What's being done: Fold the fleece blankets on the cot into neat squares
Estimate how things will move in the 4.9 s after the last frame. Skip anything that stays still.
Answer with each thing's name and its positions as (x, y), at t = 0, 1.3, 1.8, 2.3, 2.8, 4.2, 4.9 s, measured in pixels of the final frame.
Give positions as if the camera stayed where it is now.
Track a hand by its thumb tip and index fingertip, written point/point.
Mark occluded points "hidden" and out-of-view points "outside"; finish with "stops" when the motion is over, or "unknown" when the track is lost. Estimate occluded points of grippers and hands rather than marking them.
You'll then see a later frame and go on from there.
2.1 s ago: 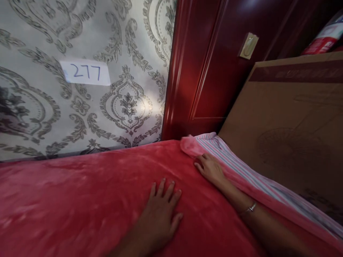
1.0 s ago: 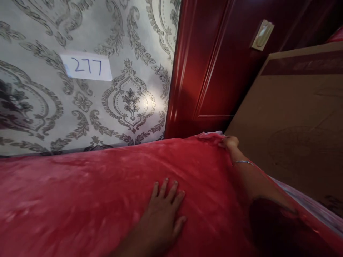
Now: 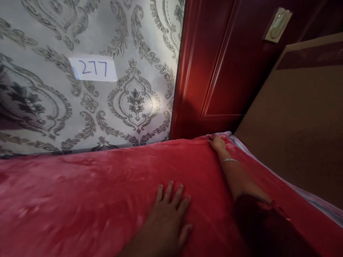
red fleece blanket: (113, 203) (120, 196) (121, 197) (130, 196) (130, 195) (102, 233) outside
left hand: (189, 226)/(191, 198) (189, 219)/(191, 195) (189, 218)/(190, 195) (187, 214)/(189, 193) (188, 212)/(190, 192) (163, 249)/(165, 209) outside
right hand: (209, 140)/(211, 135) (255, 162)/(254, 163) (267, 169)/(268, 171) (305, 196)/(308, 201) outside (226, 191)/(221, 178) (161, 242)/(165, 211)

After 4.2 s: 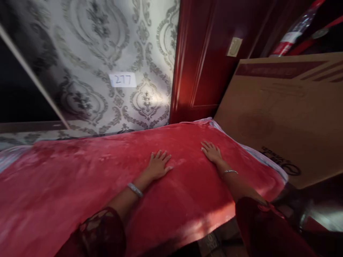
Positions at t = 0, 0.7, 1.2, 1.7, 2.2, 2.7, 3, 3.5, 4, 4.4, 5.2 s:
red fleece blanket: (139, 171) (150, 189) (149, 186) (141, 189) (141, 190) (141, 190) (141, 190) (130, 192) (133, 193) (132, 198) (137, 199)
left hand: (172, 168)/(171, 157) (64, 198)/(61, 188) (55, 200)/(50, 192) (37, 208)/(33, 199) (19, 210)/(8, 203) (80, 203)/(84, 186) (79, 202)/(83, 186) (77, 200)/(83, 184) (73, 201)/(81, 188) (70, 203)/(78, 197) (63, 206)/(73, 200)
right hand: (203, 148)/(201, 144) (171, 169)/(171, 160) (170, 170)/(170, 160) (171, 170)/(171, 160) (170, 169)/(170, 160) (170, 169)/(170, 159) (156, 174)/(158, 163) (159, 173)/(159, 162) (153, 182)/(153, 169) (130, 191)/(126, 180) (133, 191)/(128, 181)

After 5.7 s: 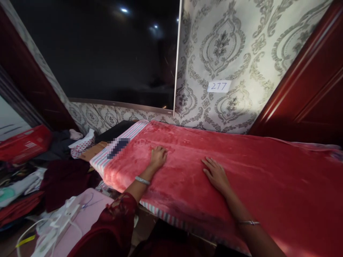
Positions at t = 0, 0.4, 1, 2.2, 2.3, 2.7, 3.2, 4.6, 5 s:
left hand: (166, 154)/(167, 152) (160, 152)/(161, 152) (161, 150)/(161, 152) (160, 145)/(160, 148) (161, 145)/(160, 148) (161, 146)/(161, 148) (161, 146)/(163, 147) (146, 146)/(147, 148) (142, 145)/(144, 147)
right hand: (204, 169)/(201, 161) (204, 169)/(201, 161) (205, 166)/(203, 160) (181, 158)/(181, 151) (182, 157)/(181, 155) (187, 155)/(184, 158) (181, 158)/(181, 157) (186, 156)/(182, 159) (186, 156)/(183, 159)

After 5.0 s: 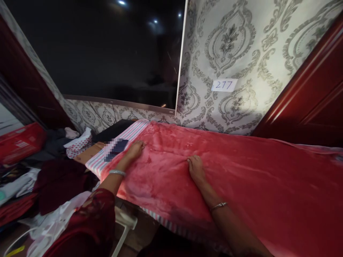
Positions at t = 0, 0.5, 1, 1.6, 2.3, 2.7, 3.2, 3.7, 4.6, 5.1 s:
red fleece blanket: (209, 177) (210, 176) (212, 173) (209, 172) (211, 173) (212, 173) (212, 175) (215, 177) (220, 184) (230, 187)
left hand: (142, 146)/(144, 149) (140, 142)/(142, 141) (181, 157)/(181, 155) (177, 149)/(175, 153) (178, 149)/(176, 153) (179, 150)/(176, 154) (180, 152)/(175, 155) (183, 157)/(176, 158) (163, 153)/(163, 155) (167, 152)/(162, 152)
right hand: (189, 159)/(185, 162) (188, 159)/(185, 162) (188, 157)/(184, 160) (214, 163)/(212, 160) (217, 167)/(214, 167) (226, 165)/(221, 165) (217, 167)/(219, 171) (226, 169)/(230, 177) (229, 182)/(231, 186) (245, 178)/(247, 183)

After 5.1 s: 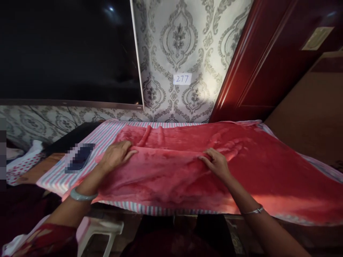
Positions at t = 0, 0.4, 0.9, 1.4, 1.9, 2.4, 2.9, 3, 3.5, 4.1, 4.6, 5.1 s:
red fleece blanket: (190, 164) (196, 165) (193, 166) (192, 169) (201, 170) (203, 173) (212, 153) (220, 162) (237, 154) (210, 172) stops
left hand: (135, 148)/(131, 149) (130, 143)/(125, 148) (129, 146)/(124, 149) (132, 148)/(126, 151) (128, 163)/(123, 166) (112, 144)/(110, 149) (122, 120)/(119, 119) (117, 124)/(119, 124) (97, 90)/(98, 98) (132, 142)/(133, 143) (135, 144)/(133, 147) (138, 146)/(139, 143)
right hand: (200, 154)/(203, 158) (206, 150)/(209, 156) (198, 156)/(202, 161) (195, 155)/(199, 160) (207, 156)/(209, 160) (222, 145)/(225, 149) (280, 117)/(281, 121) (279, 121)/(278, 125) (329, 97)/(321, 99) (215, 148)/(217, 152) (215, 149)/(218, 152) (213, 149)/(220, 154)

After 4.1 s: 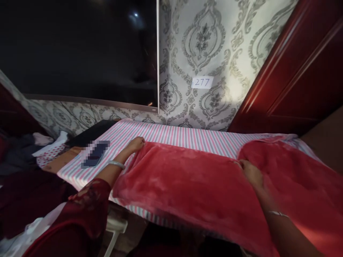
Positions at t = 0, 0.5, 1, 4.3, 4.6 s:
red fleece blanket: (228, 189) (225, 189) (229, 192) (234, 140) (205, 169)
left hand: (145, 144)/(145, 145) (147, 146)/(144, 148) (150, 150)/(151, 147) (35, 41)/(33, 23) (104, 100)/(108, 96)

